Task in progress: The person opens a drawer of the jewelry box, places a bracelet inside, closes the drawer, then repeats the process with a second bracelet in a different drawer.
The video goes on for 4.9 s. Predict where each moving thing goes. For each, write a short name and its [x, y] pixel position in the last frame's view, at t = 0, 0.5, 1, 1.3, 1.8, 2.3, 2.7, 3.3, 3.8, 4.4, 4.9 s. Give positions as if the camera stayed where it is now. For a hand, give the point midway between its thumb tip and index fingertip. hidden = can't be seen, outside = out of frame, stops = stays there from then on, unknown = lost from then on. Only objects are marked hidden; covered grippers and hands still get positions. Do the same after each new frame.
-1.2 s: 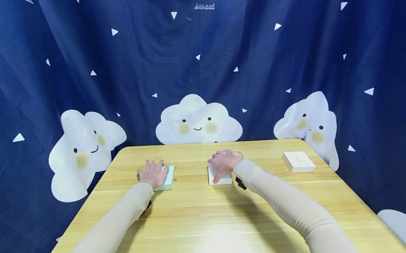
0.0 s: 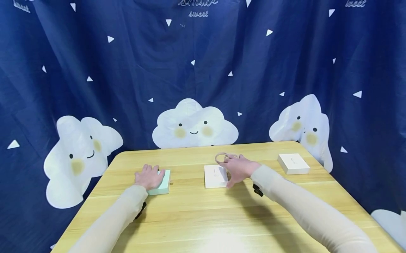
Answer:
left hand: [159, 169] [170, 165] [191, 165] [200, 164] [209, 164] [213, 163] stops
right hand: [221, 177] [228, 177] [233, 178] [233, 179] [234, 180] [234, 180] [235, 181] [234, 181] [233, 181] [230, 179] [228, 177]

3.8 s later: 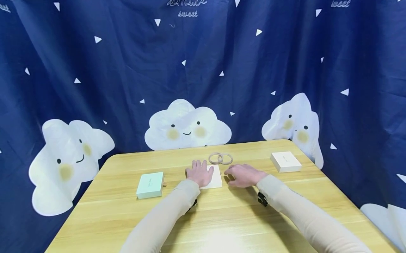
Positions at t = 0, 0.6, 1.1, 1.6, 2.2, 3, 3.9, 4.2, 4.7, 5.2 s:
right hand: [226, 181] [223, 179] [221, 177] [220, 176] [222, 176] [224, 176] [224, 175] [226, 175] [228, 175] [234, 174]

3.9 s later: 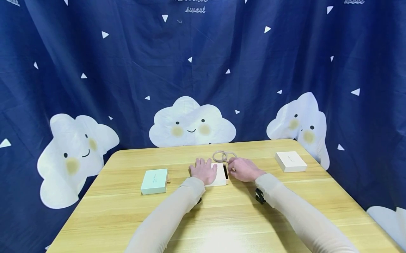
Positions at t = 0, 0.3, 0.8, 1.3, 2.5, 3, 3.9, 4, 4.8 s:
right hand: [229, 174] [230, 173] [233, 173] [239, 173] [241, 171] [236, 162] [221, 155] [221, 156] [214, 157]

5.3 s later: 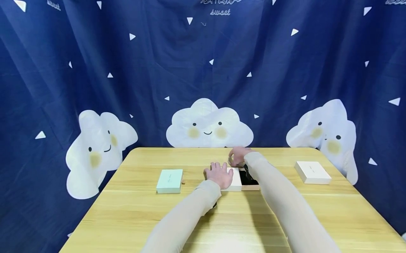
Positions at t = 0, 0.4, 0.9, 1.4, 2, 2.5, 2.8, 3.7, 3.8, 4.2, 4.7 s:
translucent pinkish bangle bracelet: [235, 161] [234, 161] [234, 161] [235, 160] [244, 161] [245, 163] [245, 166] [248, 172] [248, 173] stops
right hand: [230, 163] [231, 163] [231, 162] [233, 160] [240, 161] [244, 165] [244, 169] [245, 177] stops

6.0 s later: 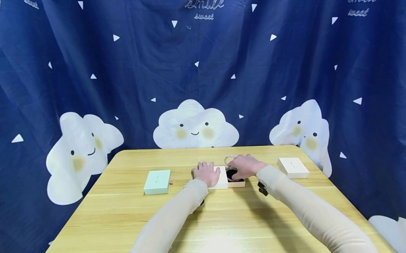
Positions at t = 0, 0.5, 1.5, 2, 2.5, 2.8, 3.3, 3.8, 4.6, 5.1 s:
right hand: [231, 176] [234, 175] [240, 174] [239, 175] [239, 175] [236, 175] [233, 175] [232, 175] [229, 175] [227, 174]

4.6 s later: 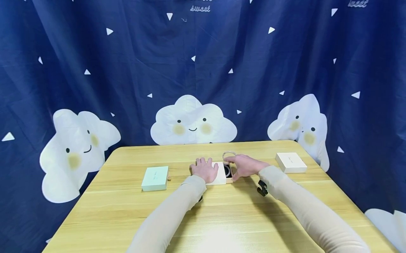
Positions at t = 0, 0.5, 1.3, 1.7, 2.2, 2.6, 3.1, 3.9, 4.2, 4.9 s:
left hand: [213, 161] [213, 161] [213, 161] [213, 161] [213, 161] [213, 162] [213, 162] [214, 162] [215, 165] [212, 173]
right hand: [227, 171] [225, 171] [221, 171] [222, 171] [221, 171] [221, 172] [221, 171] [222, 171] [221, 172] [217, 172]

